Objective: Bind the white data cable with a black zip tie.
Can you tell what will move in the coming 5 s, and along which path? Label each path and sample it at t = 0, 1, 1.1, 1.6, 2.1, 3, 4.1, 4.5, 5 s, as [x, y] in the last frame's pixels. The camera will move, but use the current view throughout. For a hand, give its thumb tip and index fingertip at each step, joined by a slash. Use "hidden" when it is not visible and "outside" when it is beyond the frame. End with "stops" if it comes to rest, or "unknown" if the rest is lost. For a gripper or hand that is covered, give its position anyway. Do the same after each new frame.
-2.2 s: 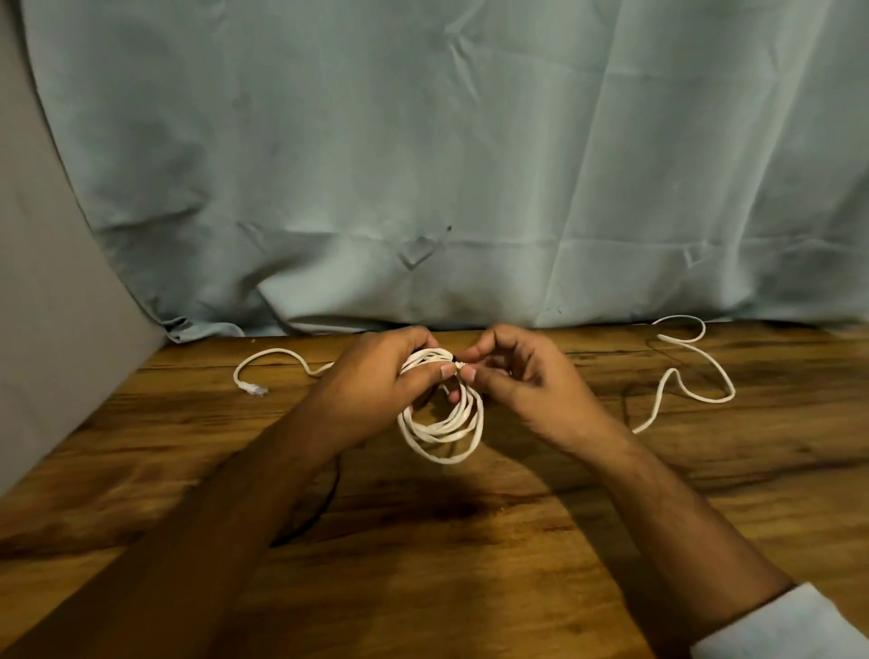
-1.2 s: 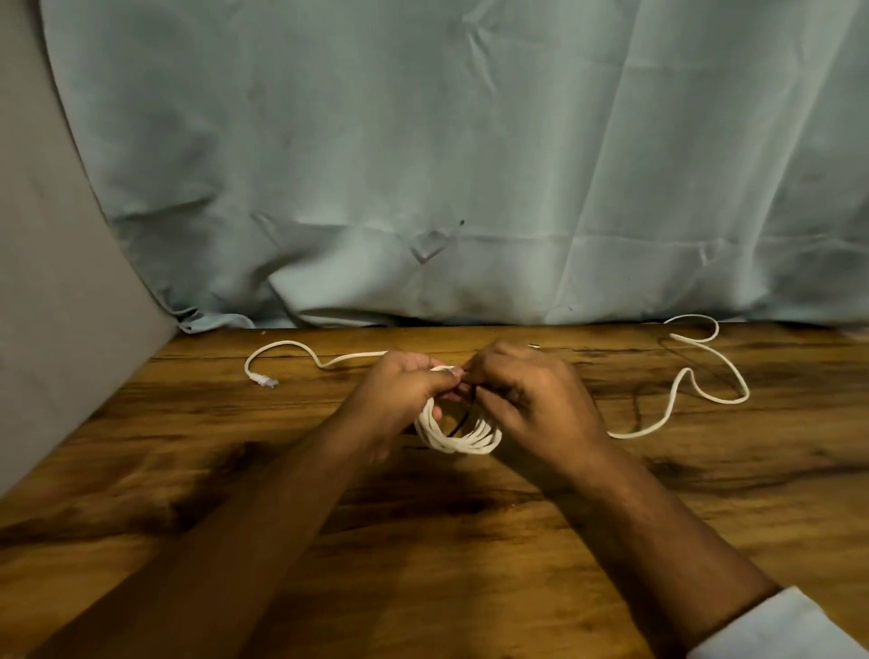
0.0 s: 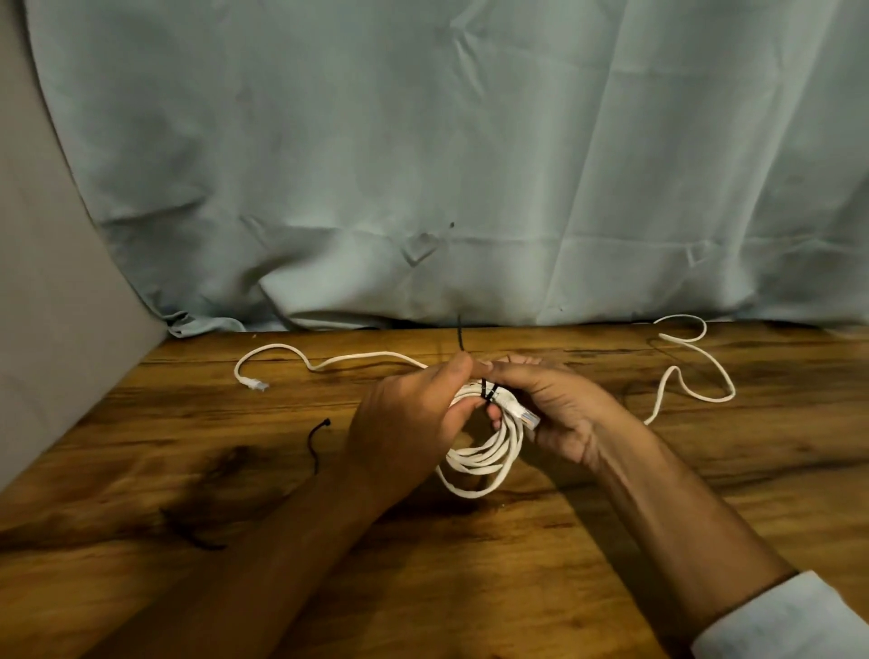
coiled white data cable: [483, 448] [456, 444] [451, 445] [440, 451] [458, 439] [468, 443] [446, 442] [430, 450] [439, 438]
black zip tie: [485, 387] [460, 393] [455, 396] [435, 420] [468, 365] [481, 390] [447, 397] [432, 427] [448, 398]
left hand: [479, 393]/[480, 365] [458, 381]/[444, 410] [452, 384]/[442, 413] [446, 397]/[448, 412] [453, 367]/[460, 395] [470, 386]/[475, 368] [446, 385]/[444, 393] [428, 406]/[435, 401] [432, 374]/[445, 369]
right hand: [473, 375]/[476, 382] [473, 399]/[456, 381] [465, 405]/[451, 385] [447, 411]/[433, 399] [469, 362]/[469, 372] [471, 373]/[465, 389] [454, 396]/[452, 381] [438, 422]/[428, 405] [445, 397]/[436, 396]

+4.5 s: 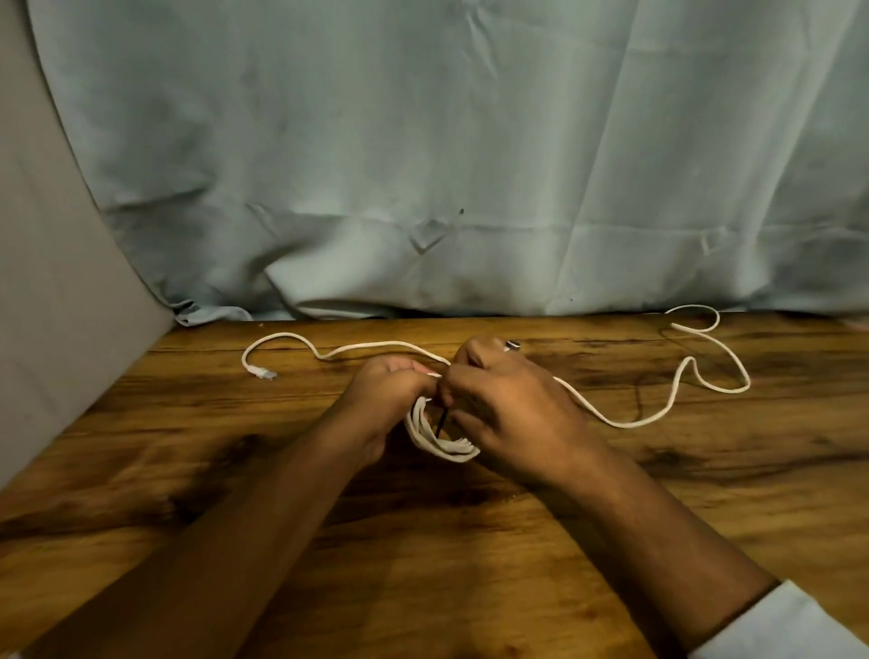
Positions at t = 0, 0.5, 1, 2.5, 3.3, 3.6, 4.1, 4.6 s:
coiled white data cable: [440, 440] [449, 428] [465, 423] [459, 423] [454, 423] [447, 424] [442, 427] [438, 429]
black zip tie: [443, 417] [459, 388] [475, 358] [474, 381] [465, 375] [458, 374] [444, 385] [438, 367]
left hand: [438, 396]/[445, 391] [442, 364]/[455, 358] [464, 373]/[468, 347] [466, 385]/[468, 363] [459, 380]/[459, 359] [457, 381]/[454, 365] [437, 370]/[437, 365] [431, 370]/[432, 364]
right hand: [449, 412]/[439, 395] [456, 387]/[446, 385] [482, 349]/[486, 345] [482, 377]/[478, 378] [476, 371]/[470, 367] [470, 377]/[469, 372] [453, 389]/[454, 367] [457, 387]/[447, 376]

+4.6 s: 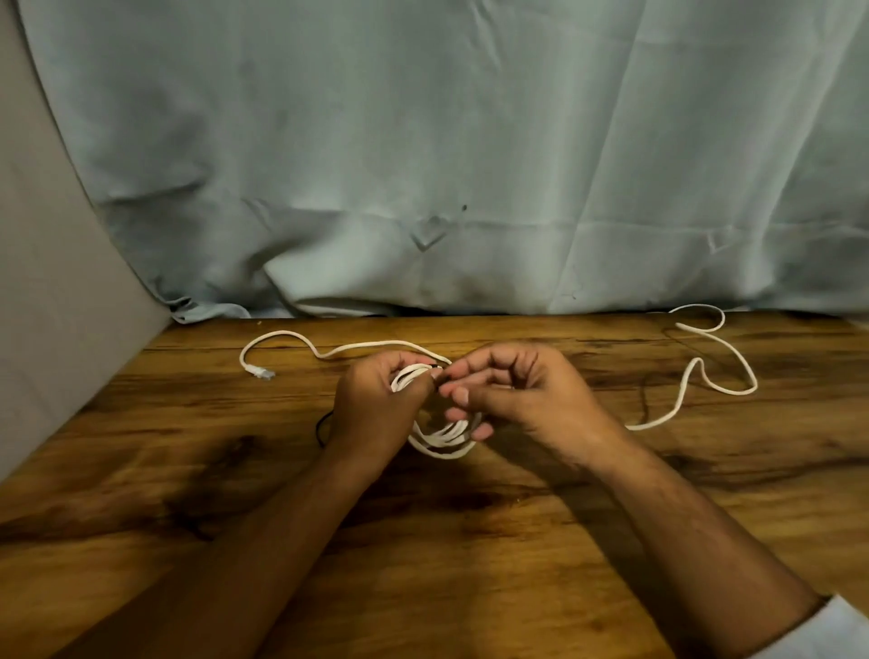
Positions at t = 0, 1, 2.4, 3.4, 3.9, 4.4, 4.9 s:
coiled white data cable: [440, 431] [437, 437] [462, 430] [471, 432] stops
black zip tie: [440, 368] hidden [473, 379] [484, 383] [487, 385] [489, 386] [480, 380]
left hand: [433, 370]/[434, 364] [436, 371]/[437, 367] [457, 381]/[459, 356] [470, 382]/[472, 361] [476, 385]/[475, 362] [477, 387]/[479, 364] [488, 398]/[476, 362]
right hand: [460, 389]/[449, 378] [447, 415]/[433, 408] [490, 382]/[486, 380] [489, 387]/[496, 392] [495, 383]/[495, 387] [498, 382]/[495, 385] [487, 378]/[497, 367]

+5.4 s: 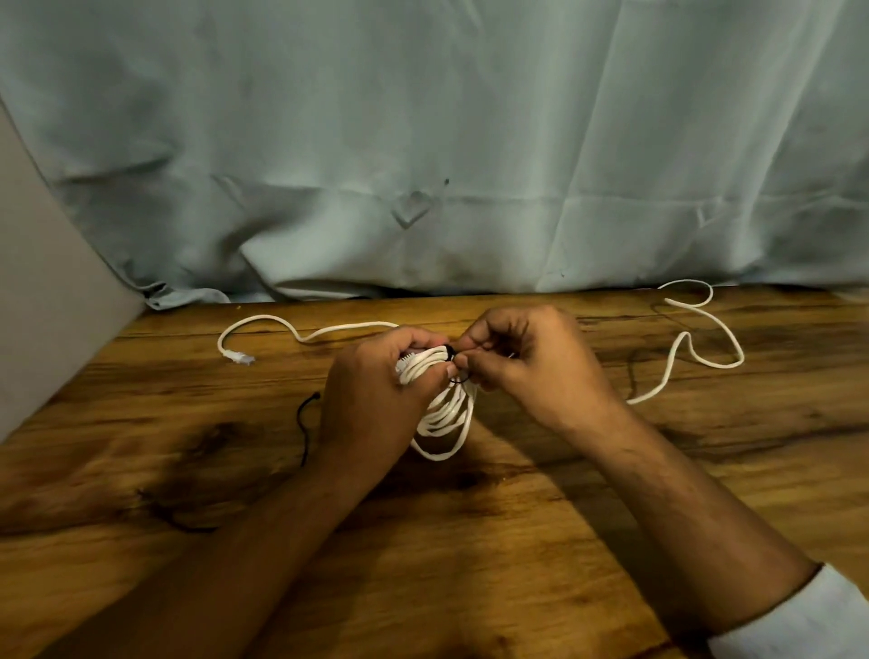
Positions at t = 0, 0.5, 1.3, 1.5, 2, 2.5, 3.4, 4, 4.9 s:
coiled white data cable: [443, 409] [458, 420] [447, 408] [446, 408] [453, 411] [455, 414] [460, 413] [471, 415] [457, 408]
black zip tie: [451, 355] [461, 360] [455, 355] [454, 354] [460, 356] [461, 359] [471, 358] [479, 359] [460, 349]
left hand: [449, 363]/[444, 339] [475, 385]/[458, 342] [457, 365]/[444, 338] [455, 366]/[443, 338] [462, 368]/[450, 341] [465, 374]/[456, 344] [471, 371]/[463, 339] [481, 373]/[475, 337] [465, 365]/[453, 337]
right hand: [459, 357]/[455, 355] [469, 352]/[479, 337] [473, 359]/[469, 350] [478, 366]/[470, 358] [480, 363]/[473, 361] [479, 361]/[471, 357] [485, 363]/[482, 353] [488, 362]/[489, 351] [466, 343]/[464, 342]

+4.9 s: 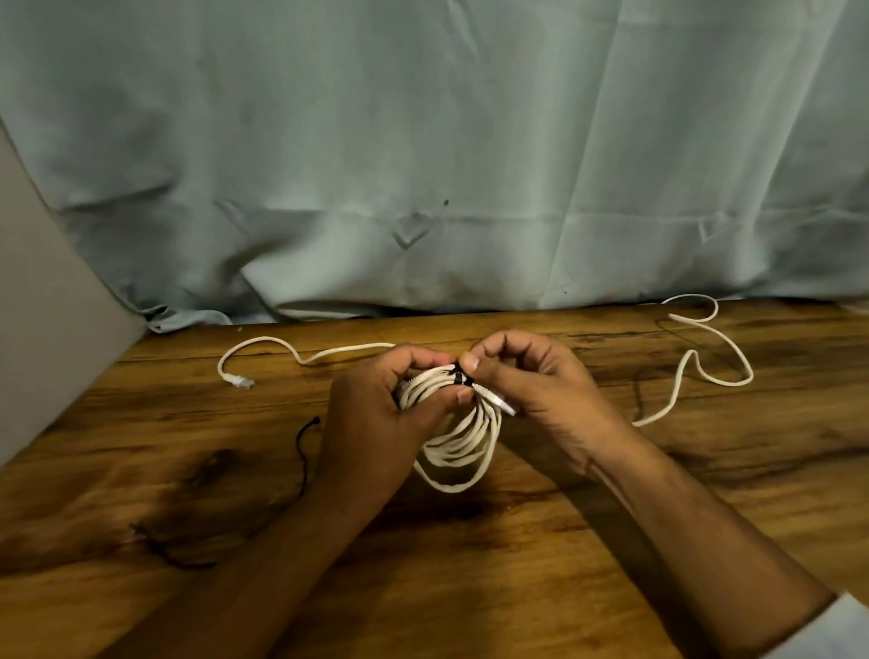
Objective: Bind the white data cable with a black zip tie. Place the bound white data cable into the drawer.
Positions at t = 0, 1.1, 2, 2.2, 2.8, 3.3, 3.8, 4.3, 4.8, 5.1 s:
coiled white data cable: [459, 435] [458, 450] [475, 450] [461, 447] [464, 444] [662, 487] outside hidden hidden hidden
black zip tie: [462, 374] hidden [480, 387] [462, 384] [465, 383] [656, 402] outside hidden hidden hidden
left hand: [467, 390]/[453, 362] [469, 409]/[464, 389] [476, 398]/[476, 367] [459, 395]/[460, 364] [469, 393]/[452, 377] [646, 428]/[637, 398] outside unknown
right hand: [467, 367]/[465, 367] [461, 378]/[467, 385] [482, 353]/[474, 375] [469, 386]/[466, 392] [468, 373]/[465, 367] [683, 416]/[669, 389] outside unknown

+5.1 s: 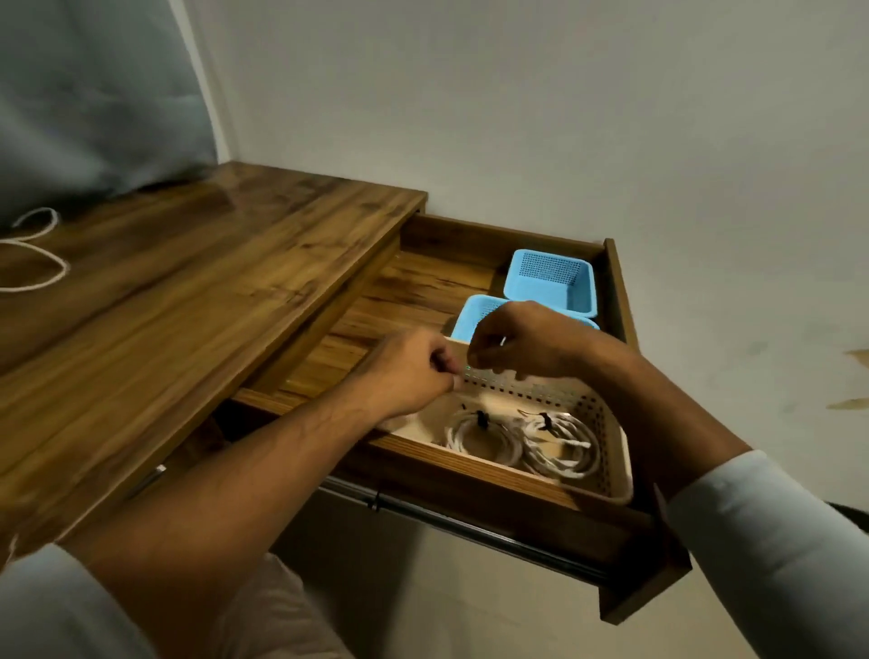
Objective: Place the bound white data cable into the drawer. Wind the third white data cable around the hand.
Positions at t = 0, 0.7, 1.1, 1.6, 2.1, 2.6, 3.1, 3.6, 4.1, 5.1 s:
long white data cable: [61, 269] [61, 269] [61, 269] outside outside outside [2, 355] outside outside outside
left hand: [460, 380]/[463, 372] outside unknown
right hand: [473, 356]/[471, 356] outside outside outside outside outside outside outside outside outside

